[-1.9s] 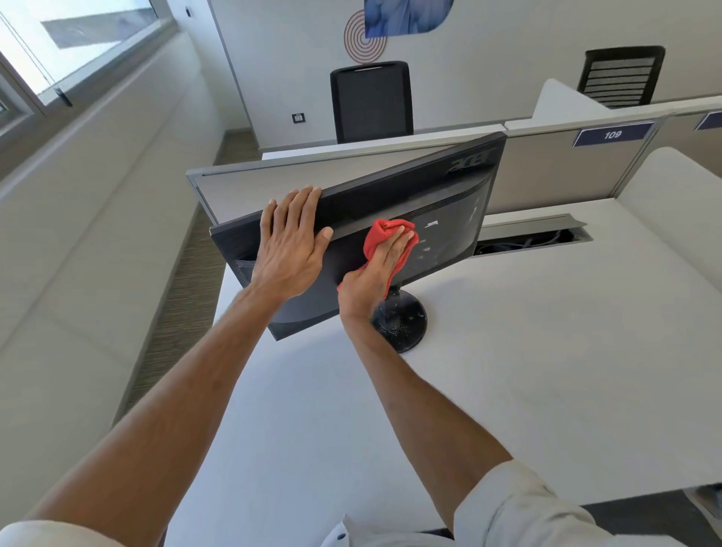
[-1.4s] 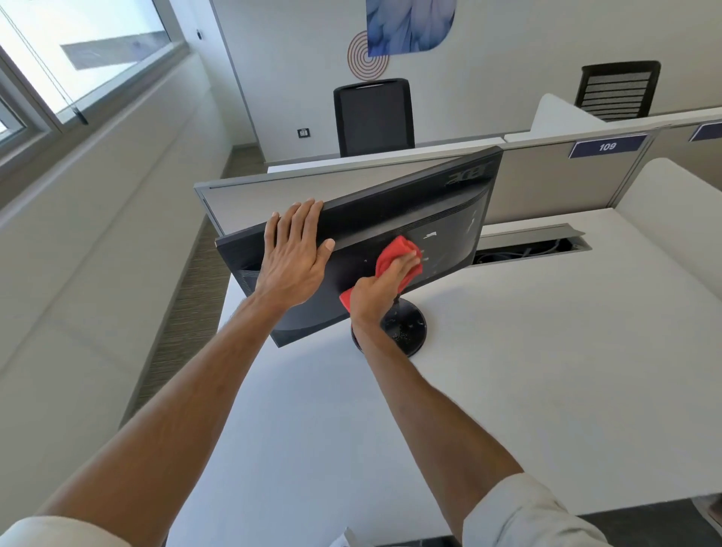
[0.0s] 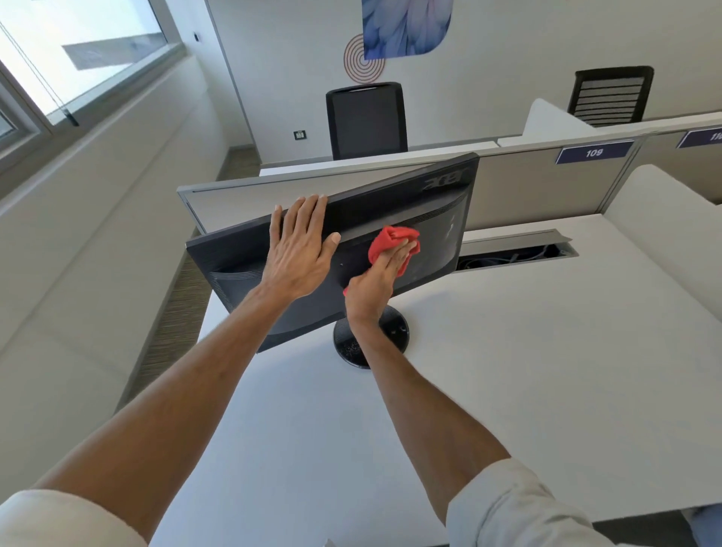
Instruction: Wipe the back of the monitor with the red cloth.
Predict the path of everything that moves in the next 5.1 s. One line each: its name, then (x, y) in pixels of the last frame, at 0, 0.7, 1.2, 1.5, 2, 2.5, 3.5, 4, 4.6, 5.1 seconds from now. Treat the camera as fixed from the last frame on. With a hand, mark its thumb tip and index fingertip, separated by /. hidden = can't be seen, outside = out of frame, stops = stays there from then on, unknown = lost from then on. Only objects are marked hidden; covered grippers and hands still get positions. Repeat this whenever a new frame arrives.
red cloth: (391, 248) (385, 226) (411, 288) (441, 234) (425, 276) (440, 224) (444, 244) (458, 205) (465, 218) (414, 278)
black computer monitor: (341, 249) (343, 248) (351, 245) (351, 245) (352, 248) (349, 250) (351, 243) stops
left hand: (330, 231)/(318, 196) (328, 237)/(316, 202) (332, 240)/(318, 201) (334, 240)/(319, 203) (335, 243)/(319, 203) (336, 243)/(319, 200) (365, 221)/(352, 188) (366, 221)/(352, 188) (367, 226)/(353, 191) (366, 229)/(353, 189)
right hand: (369, 279)/(404, 245) (371, 255)/(393, 211) (397, 309)/(425, 284) (423, 265)/(454, 227) (411, 299)/(440, 270) (424, 256)/(453, 225) (431, 272)/(451, 245) (448, 236)/(465, 199) (456, 246)/(470, 214) (405, 298)/(407, 280)

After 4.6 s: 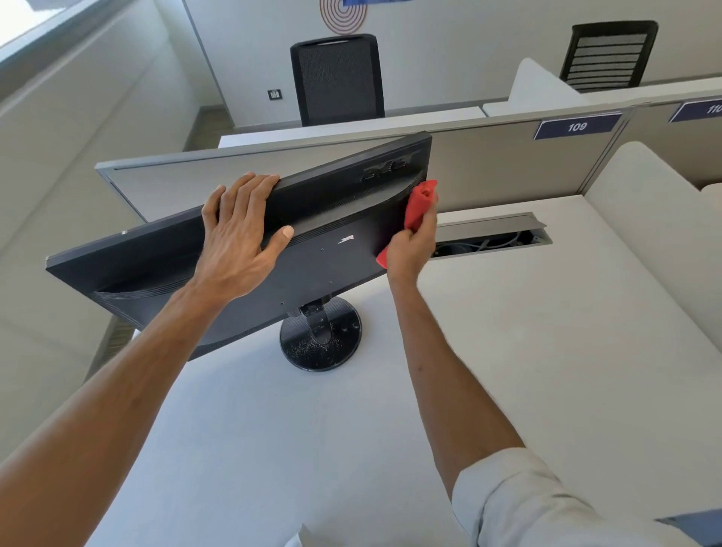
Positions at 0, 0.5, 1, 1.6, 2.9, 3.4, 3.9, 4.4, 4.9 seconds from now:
red cloth: (417, 210) (359, 278) (378, 267) (338, 286) (335, 326) (311, 335) (310, 319) (324, 334) (319, 342)
black computer monitor: (271, 244) (271, 242) (269, 247) (253, 258) (236, 268) (250, 259) stops
left hand: (287, 226)/(272, 181) (286, 229)/(271, 179) (284, 232)/(271, 180) (217, 235)/(218, 188) (171, 239)/(168, 210) (198, 240)/(179, 207) (198, 242)/(177, 208) (200, 244)/(178, 208) (200, 251)/(176, 210)
right hand: (407, 241)/(424, 205) (347, 301)/(352, 279) (373, 292)/(386, 264) (334, 313)/(362, 270) (344, 354)/(341, 310) (305, 354)/(288, 334) (325, 340)/(313, 308) (342, 362)/(335, 319) (321, 372)/(318, 340)

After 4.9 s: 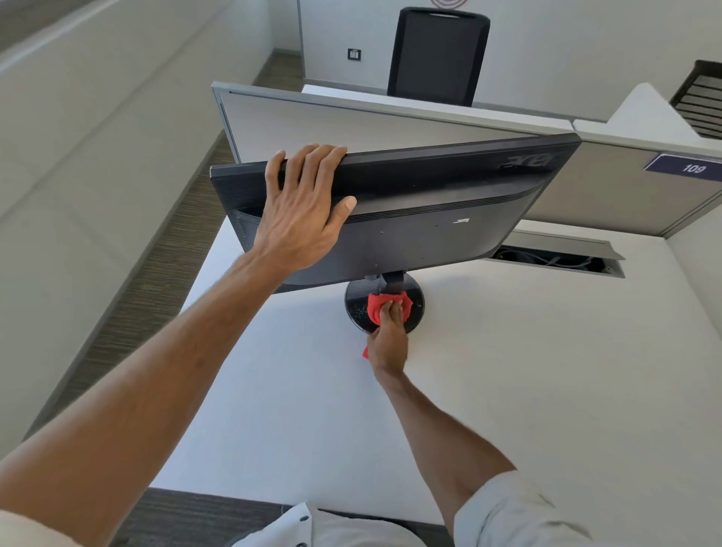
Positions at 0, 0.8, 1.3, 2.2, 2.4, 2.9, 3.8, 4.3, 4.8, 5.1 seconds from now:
red cloth: (387, 310) (384, 325) (406, 293) (396, 300) (397, 310) (365, 306) (363, 306) (370, 316) (394, 320) (409, 331)
black computer monitor: (384, 215) (379, 214) (368, 213) (365, 212) (365, 213) (377, 210) (385, 207) (387, 206) (387, 210) (388, 213)
right hand: (383, 338)/(386, 308) (394, 330)/(384, 318) (391, 319)/(377, 290) (381, 320)/(372, 294) (382, 350)/(374, 318) (363, 328)/(353, 293) (365, 332)/(356, 304) (353, 329)/(368, 302) (391, 346)/(390, 322) (397, 344)/(394, 330)

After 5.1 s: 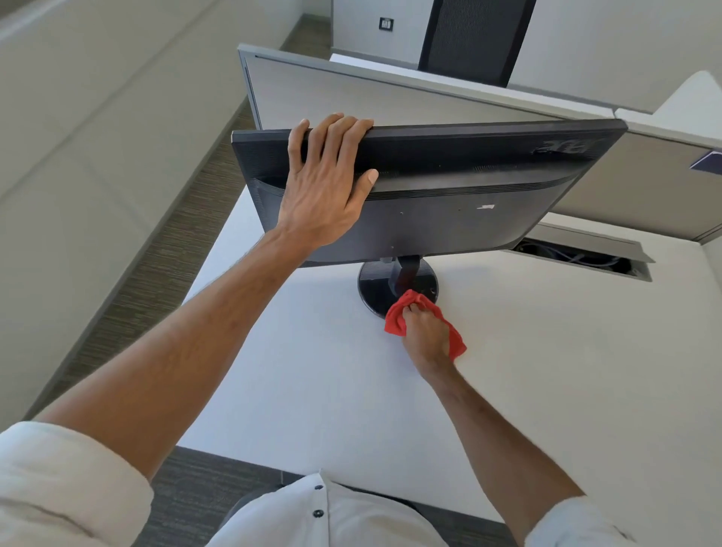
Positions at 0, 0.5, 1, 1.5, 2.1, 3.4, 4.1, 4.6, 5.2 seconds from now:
red cloth: (421, 317) (420, 315) (370, 300) (392, 311) (424, 317) (414, 282) (418, 288) (440, 288) (425, 341)
black computer monitor: (412, 194) (413, 194) (416, 195) (426, 190) (433, 187) (457, 184) (458, 184) (456, 185) (450, 185)
left hand: (367, 167)/(356, 124) (370, 168)/(358, 125) (368, 171)/(356, 126) (379, 162)/(374, 118) (429, 153)/(426, 114) (451, 153)/(446, 124) (461, 164)/(444, 119) stops
right hand: (407, 329)/(406, 315) (410, 328)/(404, 309) (391, 315)/(379, 289) (383, 332)/(370, 303) (404, 341)/(406, 304) (420, 294)/(428, 261) (422, 296)/(419, 273) (440, 295)/(433, 269) (431, 339)/(413, 324)

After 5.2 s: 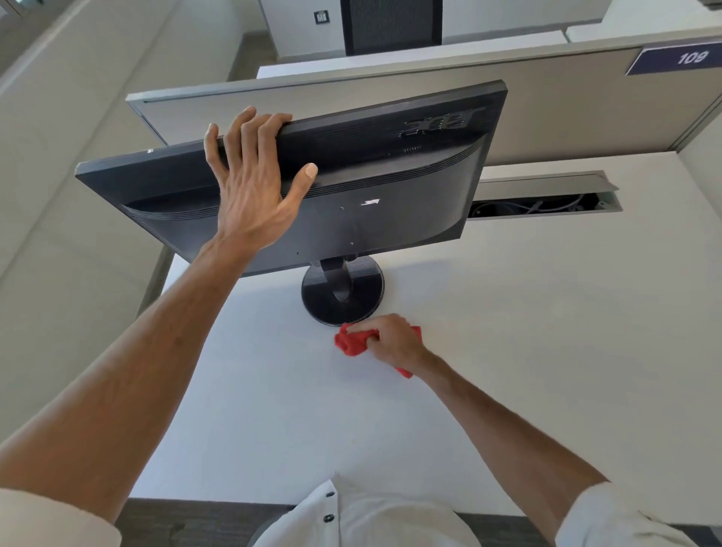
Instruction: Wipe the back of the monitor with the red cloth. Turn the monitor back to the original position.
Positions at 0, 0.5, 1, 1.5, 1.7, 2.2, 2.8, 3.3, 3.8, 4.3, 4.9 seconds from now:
red cloth: (367, 342) (387, 297) (305, 314) (340, 313) (358, 325) (393, 287) (345, 300) (343, 327) (329, 380) (334, 422) (329, 432)
black computer monitor: (312, 184) (310, 187) (308, 189) (305, 189) (303, 191) (302, 191) (302, 190) (300, 192) (295, 199) (288, 205) (278, 209)
left hand: (305, 161)/(279, 123) (306, 166)/(278, 124) (308, 171)/(278, 125) (303, 171)/(278, 124) (305, 167)/(280, 123) (304, 169)/(278, 125) (304, 168)/(278, 124) (306, 169)/(281, 124) (289, 186)/(257, 118) (253, 205)/(212, 137) (253, 193)/(207, 123)
right hand: (372, 338)/(351, 327) (367, 316)/(359, 294) (312, 323)/(294, 307) (326, 340)/(331, 306) (350, 333)/(355, 326) (379, 308)/(369, 275) (357, 292)/(355, 266) (340, 341)/(326, 320) (336, 385)/(316, 364) (320, 450)/(319, 404) (275, 217)/(276, 177)

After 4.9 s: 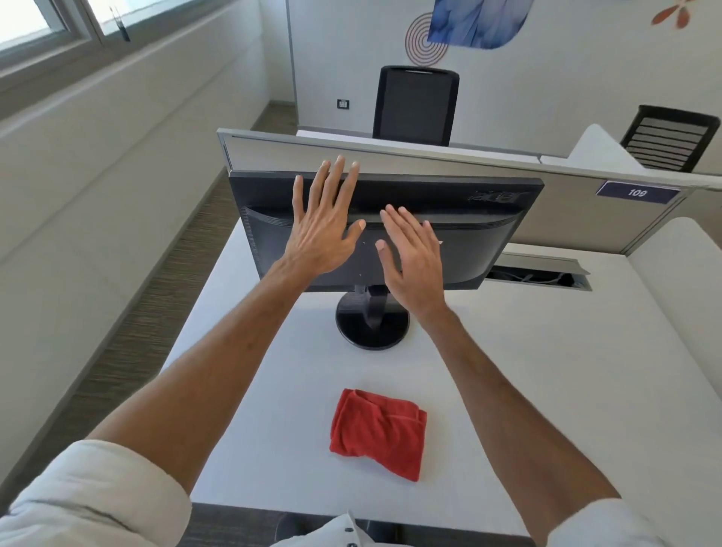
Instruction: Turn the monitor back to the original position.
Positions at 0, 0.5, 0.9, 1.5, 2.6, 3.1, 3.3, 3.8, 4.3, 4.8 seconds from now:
black computer monitor: (378, 232) (377, 231) (376, 232) (363, 236) (364, 237) (366, 254) (366, 260) (369, 262) (378, 259) (391, 261)
left hand: (360, 217)/(348, 163) (335, 202)/(327, 165) (341, 205)/(326, 172) (340, 224)/(322, 188) (370, 250)/(345, 210) (353, 186)/(338, 218) (331, 168)/(348, 159) (350, 183)/(398, 162) (341, 175)/(393, 161) (347, 189)/(379, 164)
right hand: (386, 235)/(389, 208) (428, 189)/(432, 169) (427, 185)/(435, 163) (413, 170)/(418, 151) (392, 159)/(384, 142) (391, 164)/(388, 146) (378, 187)/(381, 170) (358, 204)/(373, 178) (367, 208)/(373, 180) (394, 214)/(384, 186)

